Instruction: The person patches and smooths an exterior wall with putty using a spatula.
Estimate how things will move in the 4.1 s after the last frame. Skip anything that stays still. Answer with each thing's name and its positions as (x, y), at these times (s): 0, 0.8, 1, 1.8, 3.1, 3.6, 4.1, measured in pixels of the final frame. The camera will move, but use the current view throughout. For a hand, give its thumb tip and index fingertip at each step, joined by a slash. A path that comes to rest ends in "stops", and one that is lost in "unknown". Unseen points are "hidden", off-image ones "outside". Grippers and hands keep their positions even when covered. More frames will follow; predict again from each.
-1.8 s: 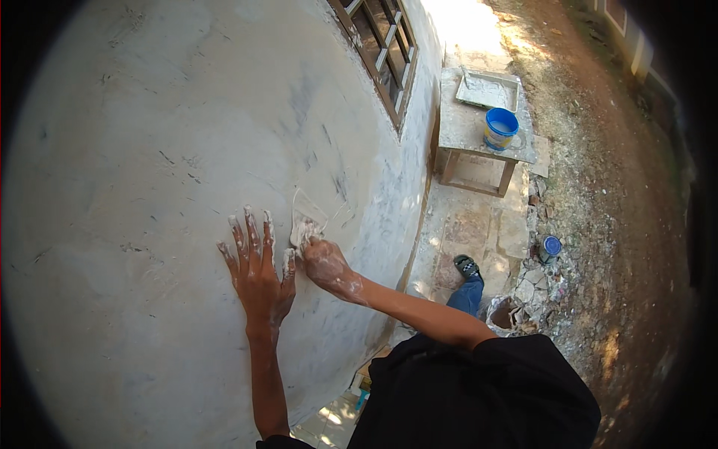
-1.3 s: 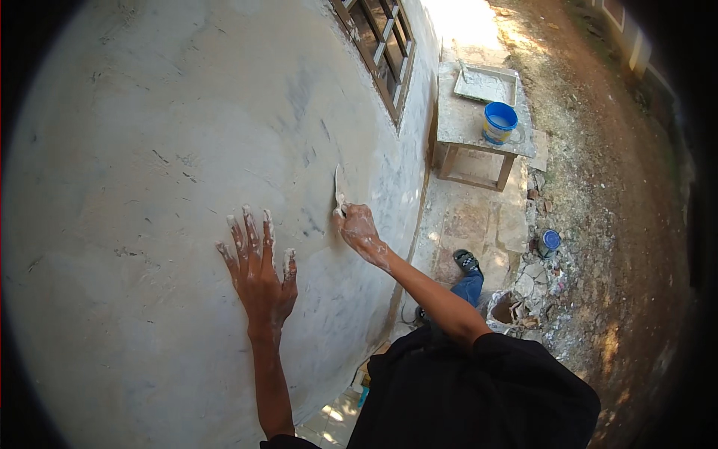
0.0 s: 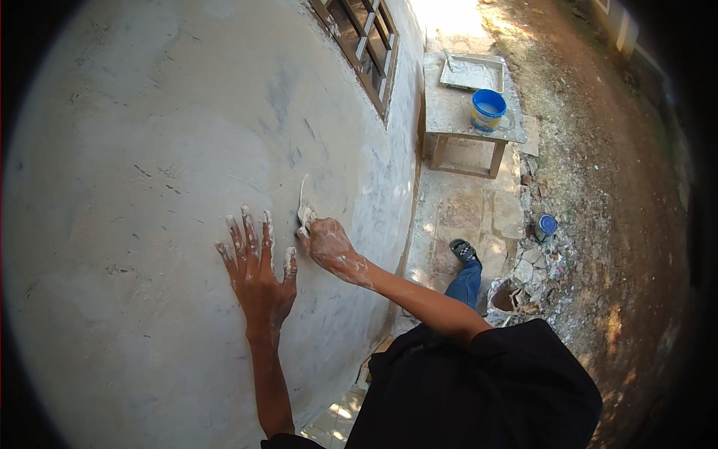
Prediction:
putty-covered red spatula: (305, 209) (342, 200) (298, 230) (324, 228) (354, 151) (315, 231) (295, 234)
right hand: (305, 231)/(315, 232) (338, 221)/(344, 221) (296, 261)/(303, 261) (328, 247)/(334, 246) (354, 171)/(356, 167) (325, 259)/(325, 251) (300, 270)/(301, 266)

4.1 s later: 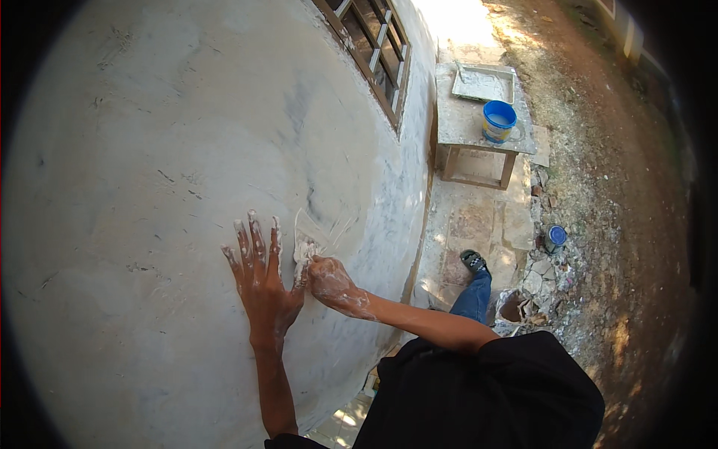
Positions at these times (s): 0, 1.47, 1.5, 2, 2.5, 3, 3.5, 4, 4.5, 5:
putty-covered red spatula: (305, 242) (309, 240) (315, 242) (313, 237) (333, 193) (338, 220) (334, 228) (343, 219) (374, 199) (358, 208)
left hand: (301, 261)/(274, 225) (287, 266)/(268, 230) (288, 265)/(268, 229) (291, 261)/(267, 226) unknown
right hand: (309, 278)/(310, 274) (313, 265)/(322, 262) (321, 266)/(329, 263) (310, 262)/(321, 262) (330, 214)/(340, 217) (339, 243)/(345, 243) (335, 257)/(342, 255) (348, 247)/(354, 246) (368, 216)/(374, 219) (360, 228)/(366, 229)

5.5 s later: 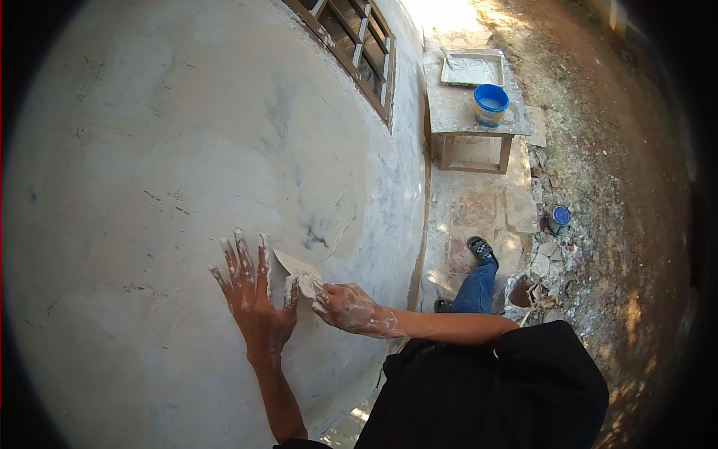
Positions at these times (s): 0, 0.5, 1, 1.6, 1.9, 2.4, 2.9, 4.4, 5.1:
putty-covered red spatula: (302, 275) (324, 247) (326, 253) (347, 167) (317, 266) (321, 180) (376, 112) (389, 129) (361, 193)
right hand: (319, 306)/(317, 295) (326, 280)/(327, 272) (324, 277)/(333, 279) (344, 179)/(353, 185) (331, 288)/(329, 279) (319, 205)/(331, 205) (375, 118)/(381, 125) (401, 138)/(397, 132) (376, 210)/(370, 194)

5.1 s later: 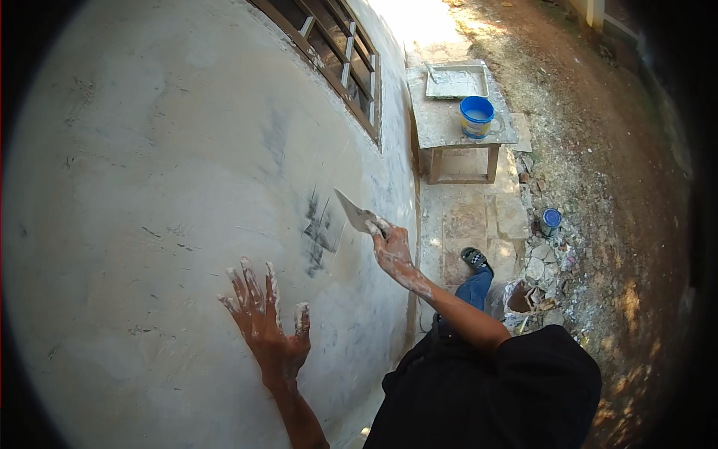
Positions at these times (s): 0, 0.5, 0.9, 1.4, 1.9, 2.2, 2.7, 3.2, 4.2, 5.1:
putty-covered red spatula: (358, 216) (330, 174) (316, 245) (371, 155) (352, 232) (350, 213) (359, 217) (375, 156) (336, 131) (293, 220)
right hand: (373, 232)/(366, 216) (333, 190)/(335, 180) (318, 278)/(319, 275) (376, 167)/(377, 164) (367, 245)/(364, 238) (354, 226)/(357, 224) (362, 225)/(365, 231) (380, 161)/(381, 164) (343, 143)/(345, 139) (310, 258)/(303, 246)

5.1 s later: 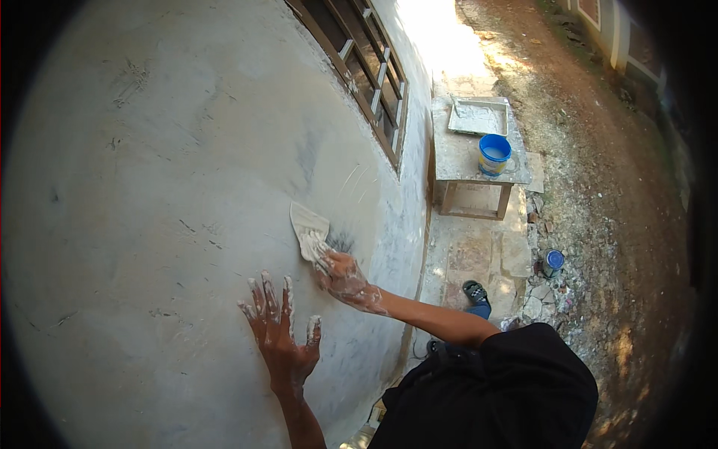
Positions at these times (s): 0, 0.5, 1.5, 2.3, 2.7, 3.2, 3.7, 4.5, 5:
putty-covered red spatula: (311, 236) (371, 163) (331, 260) (342, 249) (376, 234) (359, 255) (379, 256) (384, 169) (333, 227)
right hand: (322, 273)/(316, 261) (377, 171)/(376, 165) (324, 287)/(329, 284) (342, 270)/(346, 264) (377, 248)/(380, 253) (361, 267)/(366, 272) (403, 260)/(395, 266) (391, 178)/(390, 185) (358, 249)/(345, 236)

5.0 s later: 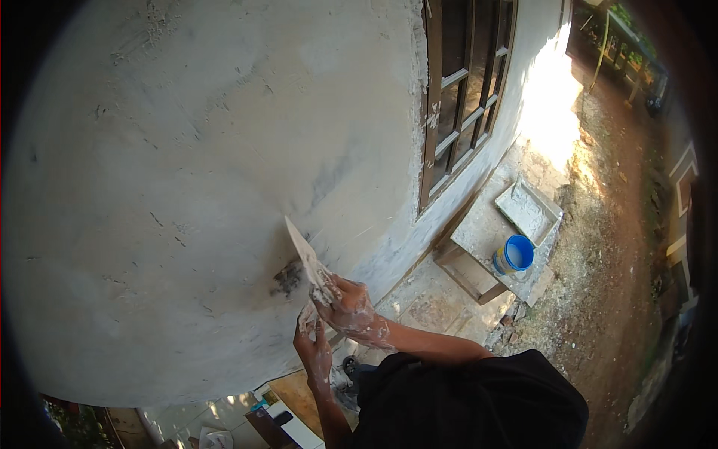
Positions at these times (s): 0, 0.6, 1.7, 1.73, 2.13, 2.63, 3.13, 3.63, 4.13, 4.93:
putty-covered red spatula: (311, 263) (301, 282) (296, 260) (295, 262) (280, 277) (295, 275) (344, 261) (334, 266) (315, 251) (319, 283)
left hand: (322, 321)/(314, 307) (308, 338)/(299, 326) (266, 350)/(260, 333) (265, 349)/(259, 332) (265, 338)/(260, 320) (263, 338)/(256, 321) (262, 343)/(255, 324) (267, 339)/(260, 320) (269, 340)/(263, 322) (253, 331)/(247, 311)
right hand: (318, 296)/(315, 279) (312, 313)/(307, 298) (278, 290)/(283, 281) (278, 291)/(282, 282) (285, 314)/(286, 306) (320, 280)/(313, 269) (354, 262)/(352, 257) (343, 272)/(342, 271) (320, 265)/(321, 264) (322, 291)/(323, 292)

